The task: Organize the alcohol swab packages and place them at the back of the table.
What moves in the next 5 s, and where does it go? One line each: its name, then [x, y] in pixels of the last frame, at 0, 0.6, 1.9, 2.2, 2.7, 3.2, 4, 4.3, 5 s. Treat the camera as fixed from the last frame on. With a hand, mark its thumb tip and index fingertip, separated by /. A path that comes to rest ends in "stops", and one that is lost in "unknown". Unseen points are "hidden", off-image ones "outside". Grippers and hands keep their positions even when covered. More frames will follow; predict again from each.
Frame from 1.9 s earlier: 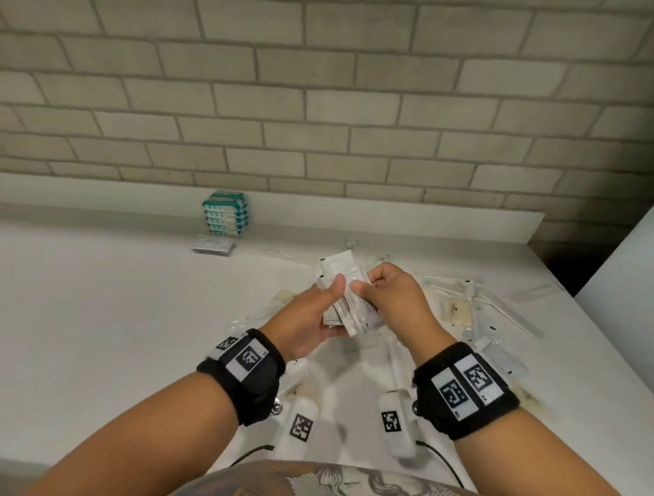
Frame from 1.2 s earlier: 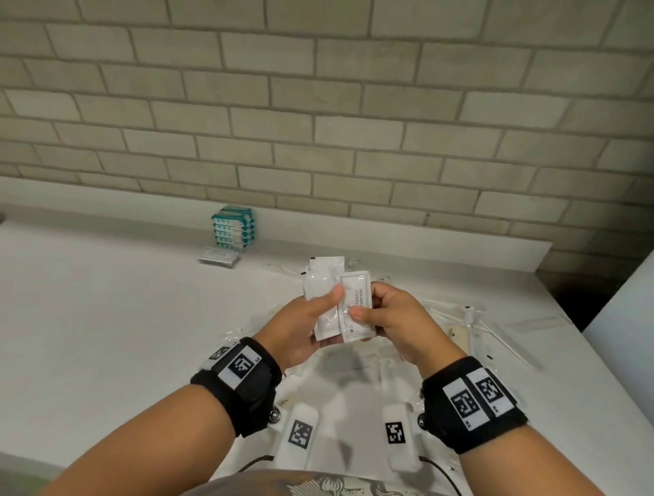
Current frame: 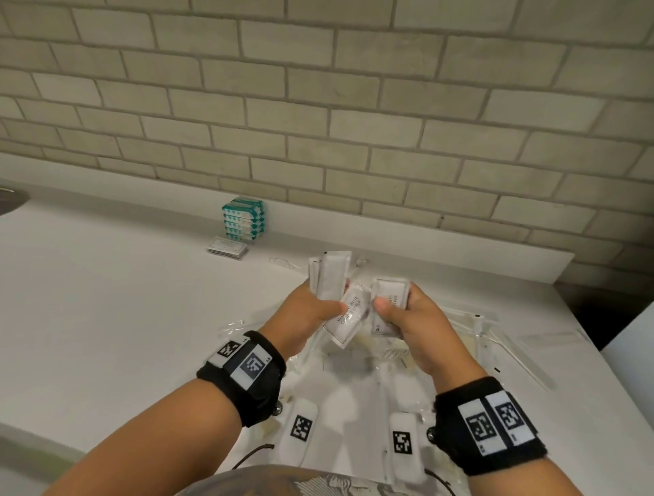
stack of white printed swab packets: [353, 299] [342, 302] [345, 293] [350, 292] [336, 303] [335, 302] [314, 311] [278, 287] [206, 285]
left hand: [345, 306]/[348, 285] [341, 323]/[339, 317] [343, 283]/[347, 274] [338, 312]/[335, 301] [318, 310]/[328, 298] [314, 269]/[326, 296] [305, 276]/[303, 295] [285, 266]/[310, 287] [227, 259]/[237, 265]
right hand: [373, 301]/[373, 289] [357, 334]/[352, 317] [356, 304]/[351, 282] [376, 292]/[375, 278] [366, 330]/[364, 316] [344, 325]/[344, 298] [311, 313]/[304, 298] [278, 270]/[270, 274] [198, 322]/[205, 216]

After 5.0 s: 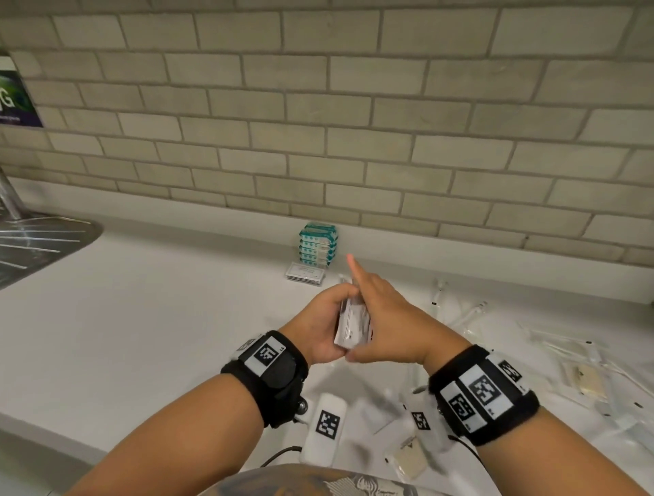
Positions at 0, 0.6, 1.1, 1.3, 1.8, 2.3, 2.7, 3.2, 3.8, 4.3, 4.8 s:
stack of white printed swab packets: [352, 322] [317, 322] [290, 286] [294, 300] [300, 330] [302, 325] [299, 306] [298, 299] [297, 295] stops
left hand: [367, 294]/[377, 300] [331, 297]/[341, 299] [285, 269]/[293, 255] [280, 275]/[292, 279] [289, 308]/[290, 294] [283, 330]/[299, 304] [283, 306]/[293, 291] [285, 302]/[293, 285] [293, 291]/[284, 278] [388, 375]/[375, 367] [400, 380]/[405, 374]
right hand: [346, 361]/[351, 252] [304, 348]/[300, 257] [292, 281]/[286, 289] [296, 295]/[297, 302] [299, 312]/[316, 318] [304, 337]/[304, 311] [305, 307]/[303, 292] [300, 309]/[307, 292] [388, 316]/[382, 295] [449, 384]/[437, 380] [436, 368]/[424, 372]

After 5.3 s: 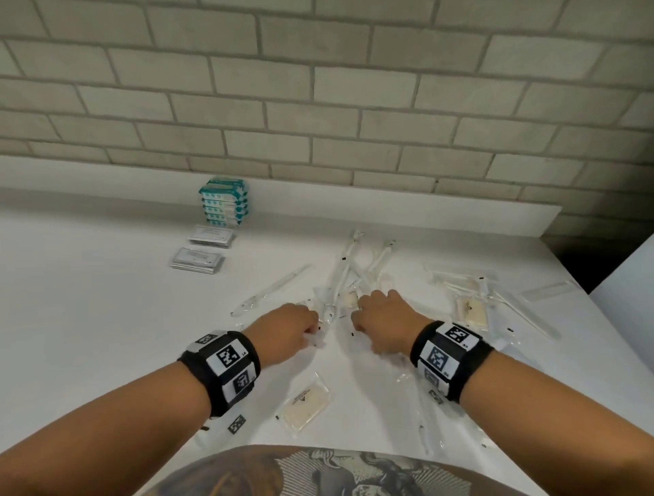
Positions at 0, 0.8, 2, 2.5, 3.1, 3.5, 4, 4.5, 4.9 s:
bunch of plain white swab packets: [318, 332] [314, 340] [357, 317] [347, 331] [291, 282] [312, 279] [295, 252] [268, 242] [251, 253]
left hand: [305, 337]/[312, 332] [300, 339]/[318, 322] [357, 324]/[341, 315] [334, 336]/[330, 319] [293, 292]/[278, 295] [318, 288]/[306, 290] [305, 256]/[308, 240] [274, 250]/[280, 246] [263, 253]/[279, 246]
right hand: [373, 339]/[359, 324] [376, 352]/[355, 338] [421, 294]/[415, 301] [369, 273]/[362, 278] [380, 290]/[366, 283] [373, 286]/[375, 277] [313, 236]/[308, 254] [317, 245]/[299, 195] [299, 228]/[301, 225]

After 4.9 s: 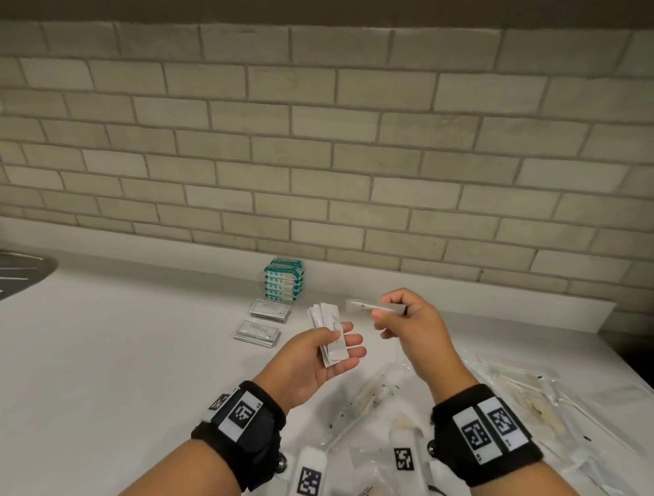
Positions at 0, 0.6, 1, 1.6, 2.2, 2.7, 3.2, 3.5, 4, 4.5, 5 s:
bunch of plain white swab packets: [330, 332] [340, 325] [339, 322] [340, 322] [338, 322] [357, 317] [333, 333] [307, 332] [310, 342] [289, 308] [312, 370]
left hand: [340, 333]/[352, 327] [344, 330]/[355, 322] [335, 315]/[350, 325] [338, 322]/[335, 312] [319, 327]/[331, 320] [305, 312]/[328, 333] [318, 315]/[327, 328] [312, 313]/[330, 314] [328, 334]/[335, 327] [299, 288]/[304, 284] [305, 372]/[303, 355]
right hand: [373, 313]/[378, 311] [349, 322]/[351, 312] [344, 316]/[343, 303] [352, 321]/[350, 304] [366, 310]/[363, 300] [356, 307]/[354, 300] [329, 329]/[333, 298] [306, 334]/[334, 282] [302, 383]/[294, 283] [310, 302]/[309, 308] [322, 377]/[323, 376]

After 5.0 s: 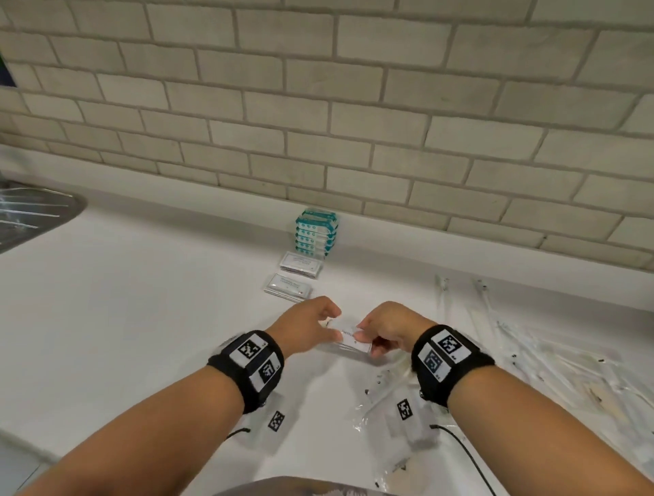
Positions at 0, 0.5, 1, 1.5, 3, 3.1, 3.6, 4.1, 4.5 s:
bunch of plain white swab packets: [349, 335] [347, 347] [367, 301] [371, 249] [368, 246] stops
left hand: [341, 337]/[339, 318] [334, 361]/[332, 343] [361, 308]/[359, 295] [358, 254]/[360, 242] [343, 251]/[343, 245] [343, 253]/[342, 248] [357, 261]/[358, 246] [364, 264]/[367, 242] [361, 269]/[359, 255]
right hand: [358, 343]/[359, 341] [353, 367]/[351, 337] [378, 305]/[371, 296] [376, 258]/[365, 245] [387, 254]/[374, 249] [388, 253]/[373, 248] [420, 266]/[413, 256] [385, 252]/[383, 243] [370, 257]/[364, 261]

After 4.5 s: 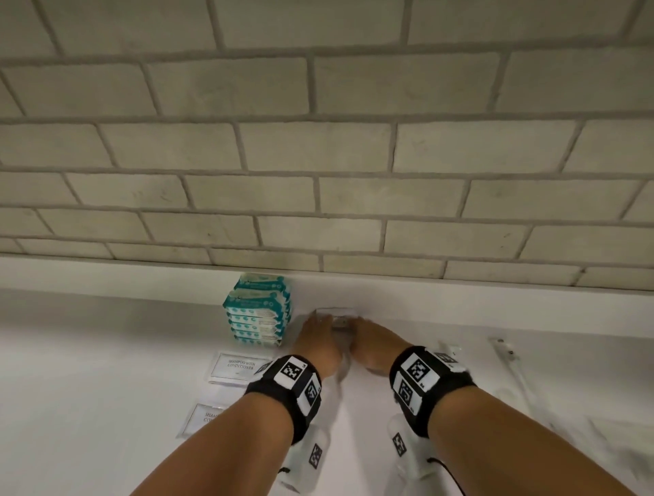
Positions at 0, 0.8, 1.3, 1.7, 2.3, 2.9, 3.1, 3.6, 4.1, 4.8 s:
left hand: [334, 351]/[328, 325] outside outside outside outside outside outside outside outside outside
right hand: [344, 337]/[336, 338] outside outside outside outside outside outside outside outside outside

